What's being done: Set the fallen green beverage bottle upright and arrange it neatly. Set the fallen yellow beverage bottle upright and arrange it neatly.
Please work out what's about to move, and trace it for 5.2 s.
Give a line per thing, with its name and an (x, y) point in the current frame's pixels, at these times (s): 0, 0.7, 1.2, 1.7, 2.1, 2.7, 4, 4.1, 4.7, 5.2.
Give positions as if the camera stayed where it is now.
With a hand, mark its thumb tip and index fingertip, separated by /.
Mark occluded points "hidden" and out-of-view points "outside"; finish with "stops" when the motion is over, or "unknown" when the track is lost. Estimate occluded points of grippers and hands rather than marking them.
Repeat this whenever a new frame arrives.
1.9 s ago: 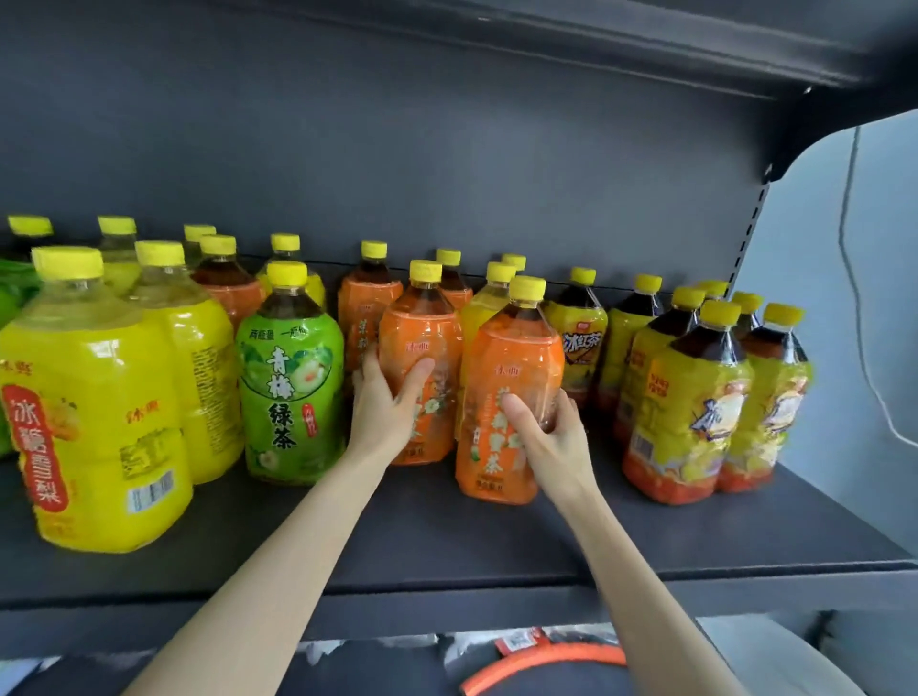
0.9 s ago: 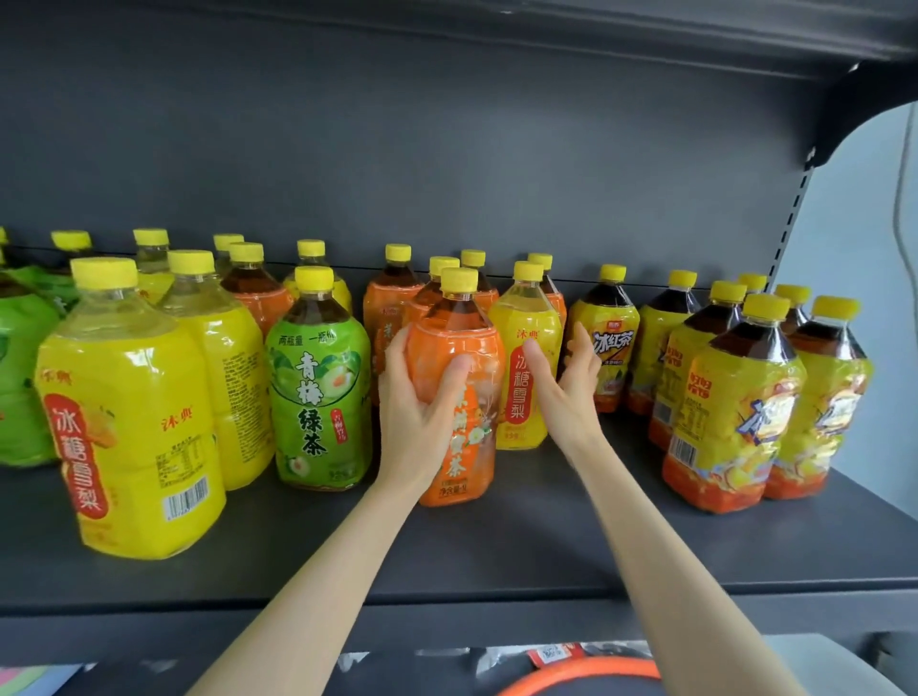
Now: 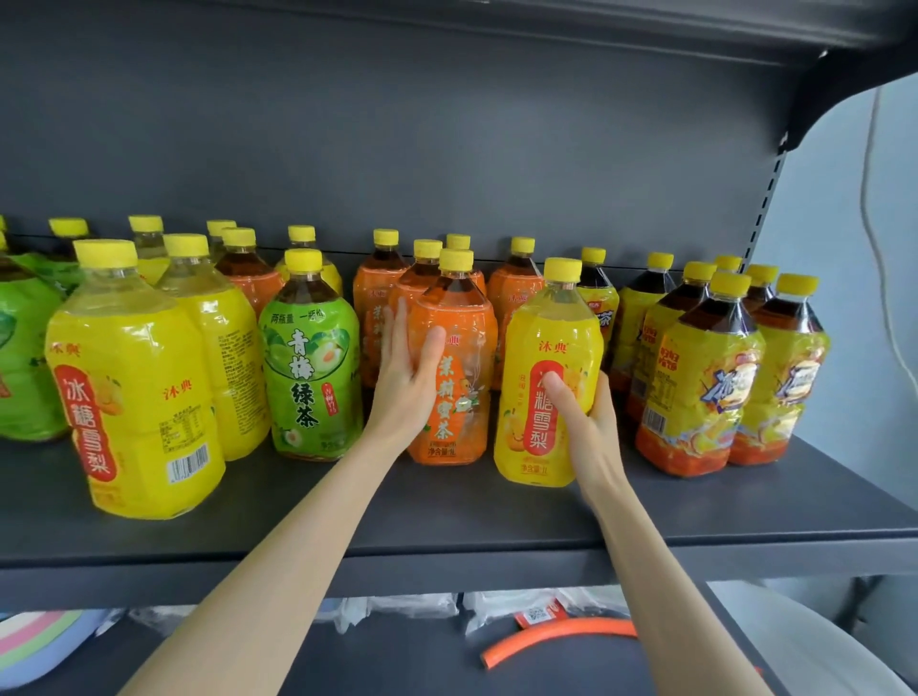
yellow pear drink bottle: (548, 376) (423, 417) outside outside outside outside outside outside (171, 416) (159, 400)
yellow pear drink bottle: hidden hidden outside outside outside outside outside outside (41, 359) outside
yellow pear drink bottle: (133, 387) (133, 387) (133, 387) (133, 387) (133, 387) (133, 387) (133, 387) (133, 387) (133, 387) (88, 376)
left hand: (436, 325)/(401, 291) (378, 422)/(391, 380) outside outside outside outside outside outside (22, 360)/(49, 328) (61, 405)/(52, 347)
right hand: (546, 379)/(561, 358) (445, 393)/(441, 368) outside outside outside outside outside outside (145, 390)/(217, 395) (129, 377)/(190, 366)

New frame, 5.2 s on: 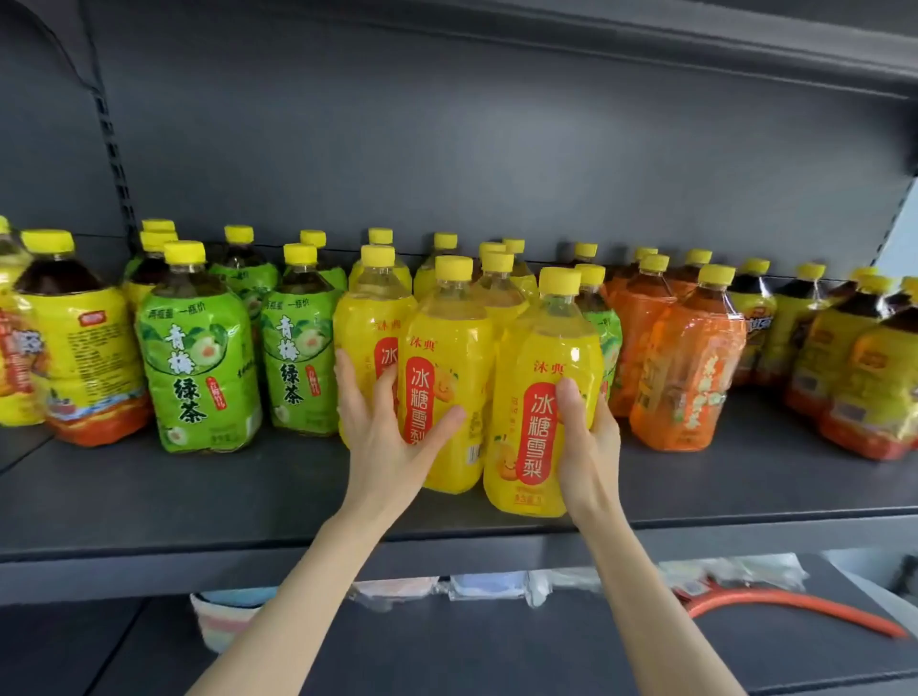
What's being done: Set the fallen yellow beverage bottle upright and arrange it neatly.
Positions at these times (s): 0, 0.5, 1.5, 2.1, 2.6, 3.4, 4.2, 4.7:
yellow pear drink bottle: (544, 397) (492, 386) (474, 383) stops
yellow pear drink bottle: (448, 377) (404, 364) (384, 359) stops
green plum tea bottle: (601, 330) (601, 330) (601, 330) (601, 392) (605, 418) outside outside outside
left hand: (465, 402)/(398, 352) (412, 390)/(378, 339) (509, 352)/(436, 308) (503, 350)/(430, 318) (478, 388)/(443, 351) outside outside outside
right hand: (560, 379)/(548, 369) (502, 370)/(502, 359) (573, 361)/(619, 342) (578, 394)/(591, 377) (591, 416)/(587, 394) outside outside outside

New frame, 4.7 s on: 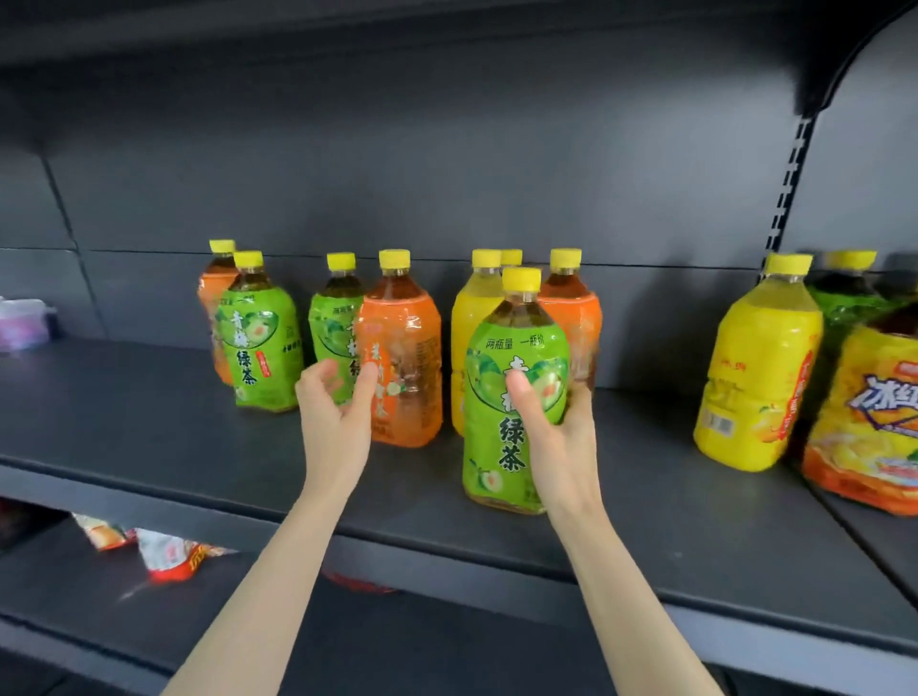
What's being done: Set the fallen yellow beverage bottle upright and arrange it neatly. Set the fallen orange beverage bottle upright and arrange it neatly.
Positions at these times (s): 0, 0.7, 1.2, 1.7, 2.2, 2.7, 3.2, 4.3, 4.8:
green plum tea bottle: (516, 395) (483, 389) (522, 416) outside outside outside outside outside outside
green plum tea bottle: (339, 327) (316, 356) (356, 405) (800, 573) outside outside stops
yellow pear drink bottle: (759, 366) (759, 366) (759, 366) (759, 366) (759, 366) (759, 366) (759, 366) (759, 366) (725, 358)
left hand: (370, 364)/(344, 355) (331, 353)/(288, 336) (349, 398)/(347, 376) (870, 587)/(750, 500) outside outside outside (793, 381)/(713, 331) (764, 360)/(695, 313)
right hand: (509, 375)/(530, 360) (475, 379)/(510, 353) (534, 392)/(536, 386) outside outside outside outside outside (850, 383)/outside

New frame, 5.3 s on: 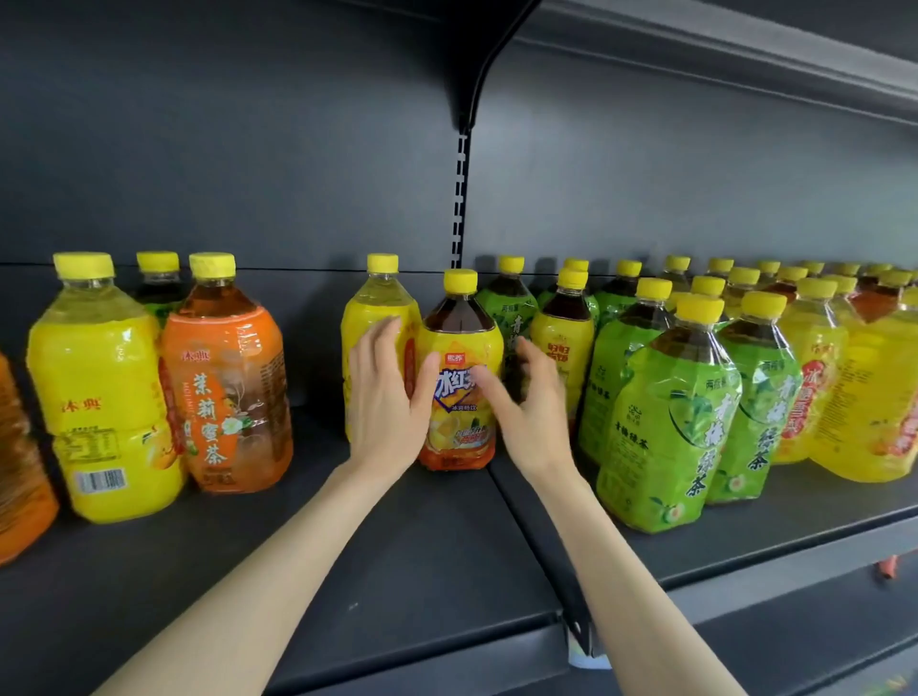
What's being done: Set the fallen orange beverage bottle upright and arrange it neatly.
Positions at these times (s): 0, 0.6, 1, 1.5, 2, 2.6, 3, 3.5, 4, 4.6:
iced black tea bottle: (459, 373) (457, 377) (435, 387) (423, 396) (403, 431) outside outside outside outside outside
iced black tea bottle: (562, 352) (539, 359) (530, 360) (523, 394) (525, 433) outside outside outside outside outside
left hand: (432, 348)/(397, 316) (476, 358)/(424, 306) (463, 362)/(408, 312) (449, 383)/(405, 352) (439, 437)/(405, 396) outside outside outside outside outside
right hand: (476, 364)/(518, 331) (522, 337)/(558, 305) (519, 339)/(563, 305) (515, 383)/(558, 352) (512, 439)/(530, 419) outside outside outside outside outside

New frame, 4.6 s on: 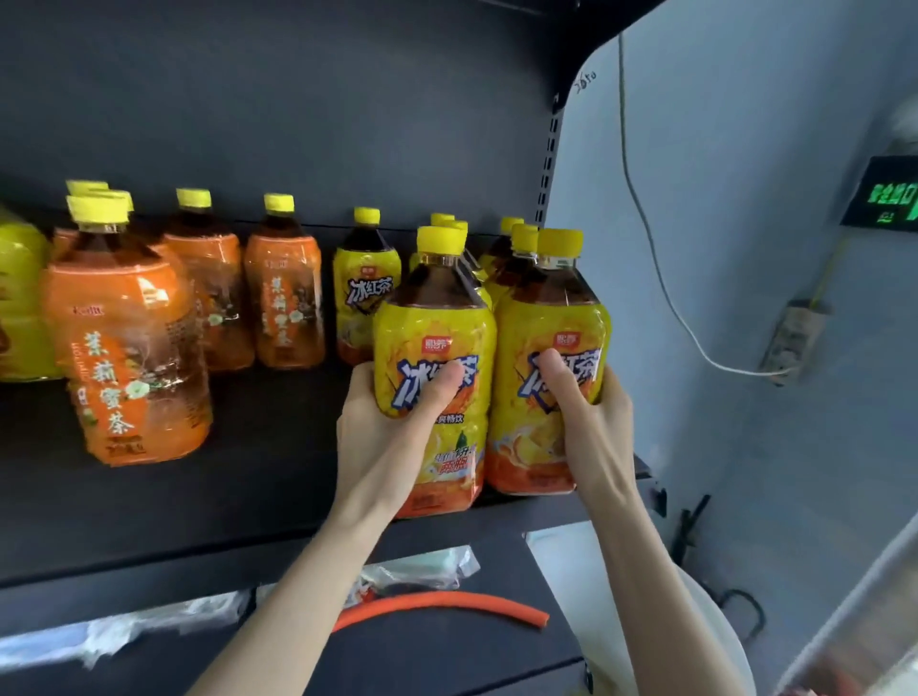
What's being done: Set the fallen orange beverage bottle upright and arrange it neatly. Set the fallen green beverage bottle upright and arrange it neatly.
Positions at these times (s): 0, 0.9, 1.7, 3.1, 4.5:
iced black tea bottle: (433, 376) (395, 357) (396, 335) (396, 335) hidden
iced black tea bottle: (548, 366) (492, 356) (489, 344) (489, 344) hidden
left hand: (458, 369)/(421, 354) (452, 350)/(406, 337) (428, 386)/(385, 351) outside outside
right hand: (542, 353)/(546, 360) (524, 346)/(515, 332) (538, 368)/(561, 319) outside outside

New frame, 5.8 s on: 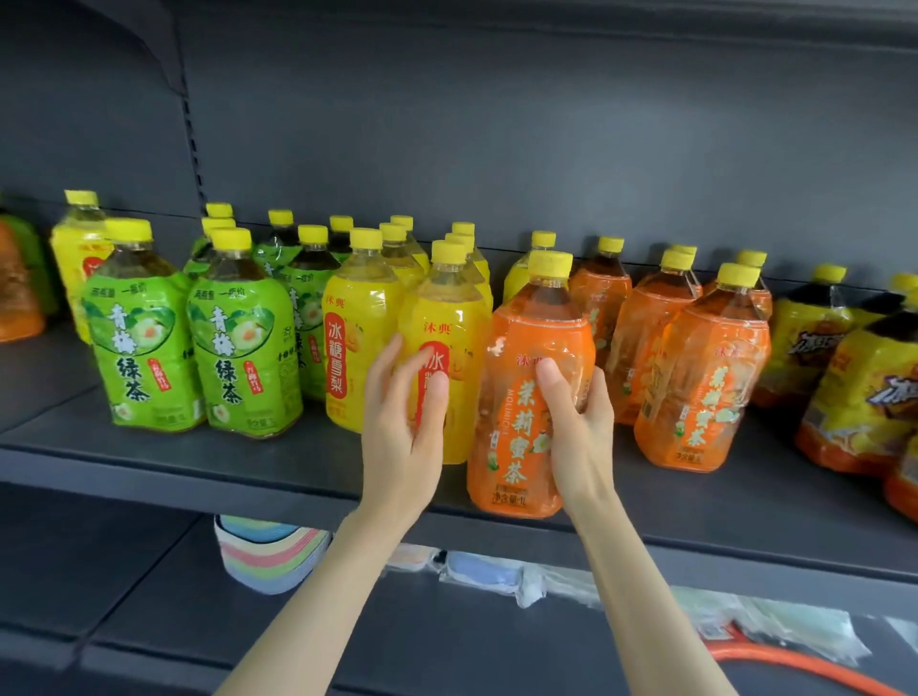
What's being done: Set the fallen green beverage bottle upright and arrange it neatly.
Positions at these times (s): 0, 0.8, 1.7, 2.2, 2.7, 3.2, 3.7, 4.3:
orange jasmine honey tea bottle: (532, 387) outside outside outside outside outside outside outside
orange jasmine honey tea bottle: outside outside outside outside outside outside outside (431, 513)
left hand: (435, 373)/(431, 338) outside outside outside outside outside outside (357, 543)/(418, 441)
right hand: (535, 365)/(548, 349) outside outside/(13, 260) outside/(9, 260) outside outside outside (520, 677)/(585, 639)

